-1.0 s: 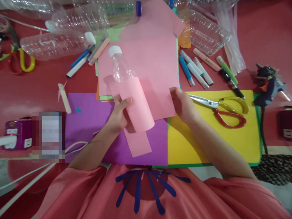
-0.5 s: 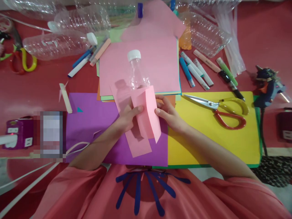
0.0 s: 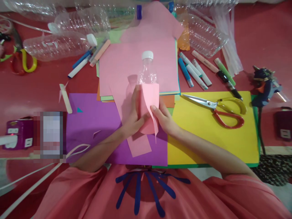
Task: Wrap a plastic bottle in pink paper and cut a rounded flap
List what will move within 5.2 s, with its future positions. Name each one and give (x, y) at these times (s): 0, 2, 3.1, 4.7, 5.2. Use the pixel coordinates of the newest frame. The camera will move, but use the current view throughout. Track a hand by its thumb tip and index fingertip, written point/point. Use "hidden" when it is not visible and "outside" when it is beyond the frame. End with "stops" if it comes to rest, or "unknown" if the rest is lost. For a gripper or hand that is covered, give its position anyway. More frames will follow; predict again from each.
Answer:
clear plastic bottle with pink paper sleeve: (149, 97) (151, 96) (135, 93) (151, 108) (157, 94)
left hand: (152, 113)/(142, 88) (145, 112)/(140, 95) (146, 105)/(136, 93) (144, 102)/(141, 100) (147, 115)/(149, 92)
right hand: (150, 104)/(143, 94) (146, 103)/(150, 88) (141, 118)/(141, 93) (156, 104)/(144, 100) (163, 97)/(154, 95)

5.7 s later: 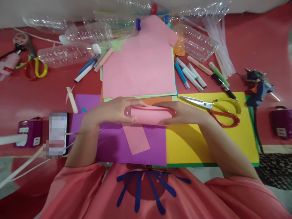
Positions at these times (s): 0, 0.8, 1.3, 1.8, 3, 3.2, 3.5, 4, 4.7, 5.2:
clear plastic bottle with pink paper sleeve: (148, 114) (140, 88) (137, 86) (135, 86) (139, 90) (139, 90) (139, 90) (138, 89) (135, 88) (130, 84)
dark blue hot glue gun: (259, 87) (259, 87) (258, 86) hidden (180, 90) (180, 89) (179, 89) (180, 89) (176, 94) (172, 98)
left hand: (136, 118)/(145, 107) (144, 101)/(139, 92) (143, 104)/(136, 90) (142, 101)/(135, 88) (141, 105)/(139, 94) (141, 105)/(138, 93) (142, 105)/(138, 93) (140, 104)/(136, 93) (139, 99)/(135, 99) (135, 97)/(134, 97)
right hand: (158, 123)/(151, 107) (158, 101)/(159, 108) (249, 99)/(263, 100) unknown

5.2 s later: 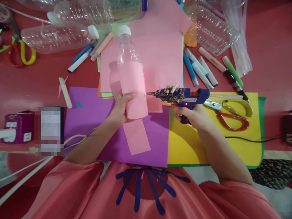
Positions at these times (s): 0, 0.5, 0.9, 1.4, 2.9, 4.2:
clear plastic bottle with pink paper sleeve: (132, 78) (122, 72) (120, 71) (131, 76) (130, 74) (114, 67)
dark blue hot glue gun: (182, 97) (177, 102) (175, 104) (195, 91) (187, 95) (177, 102)
left hand: (137, 92)/(135, 93) (130, 87)/(127, 84) (128, 86)/(125, 83) (141, 94)/(131, 84) (140, 93)/(129, 82) (128, 84)/(118, 74)
right hand: (173, 110)/(180, 115) (171, 114)/(175, 114) (170, 116)/(174, 116) (180, 101)/(179, 101) (178, 105)/(183, 107) (173, 111)/(171, 110)

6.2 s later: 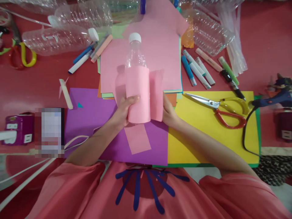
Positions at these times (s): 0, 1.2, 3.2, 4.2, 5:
clear plastic bottle with pink paper sleeve: (138, 84) (145, 91) (132, 82) (137, 85) (145, 89)
left hand: (140, 97)/(141, 97) (149, 104)/(146, 90) (136, 87)/(144, 93) unknown
right hand: (152, 102)/(146, 82) (156, 103)/(155, 82) (152, 117)/(141, 107) (153, 116)/(141, 103) (157, 109)/(151, 91)

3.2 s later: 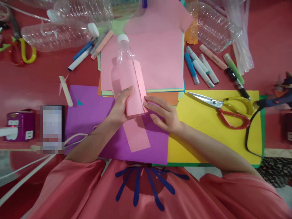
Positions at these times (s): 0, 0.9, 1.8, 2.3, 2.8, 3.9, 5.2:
clear plastic bottle with pink paper sleeve: (131, 80) (137, 82) (145, 87) (132, 79) (146, 89) (133, 79) (147, 95)
right hand: (152, 116)/(140, 106) (153, 115)/(141, 101) (157, 108)/(151, 89) (151, 120)/(140, 110) (160, 104)/(153, 86) (150, 117)/(137, 106) (150, 105)/(150, 88)

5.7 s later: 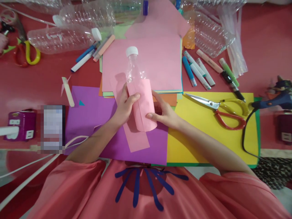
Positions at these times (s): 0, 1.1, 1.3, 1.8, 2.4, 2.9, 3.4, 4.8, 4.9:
clear plastic bottle with pink paper sleeve: (141, 94) (155, 71) (156, 70) (155, 65) stops
pink paper strip: (131, 122) (131, 117) (132, 118) (138, 118) (130, 110) (136, 111) (146, 104) (151, 116) (151, 116)
left hand: (140, 94)/(138, 84) (129, 93)/(122, 76) (129, 93)/(126, 77) (137, 91)/(127, 69) (127, 81)/(118, 66) (127, 82)/(127, 74) (144, 92)/(148, 90) (146, 98)/(148, 96) (147, 98)/(148, 96)
right hand: (146, 116)/(145, 90) (167, 85)/(166, 73) (169, 85)/(172, 67) (168, 87)/(161, 77) (138, 134)/(131, 132) (140, 130)/(134, 132) (146, 107)/(157, 115) (153, 98)/(160, 102) (153, 97)/(159, 102)

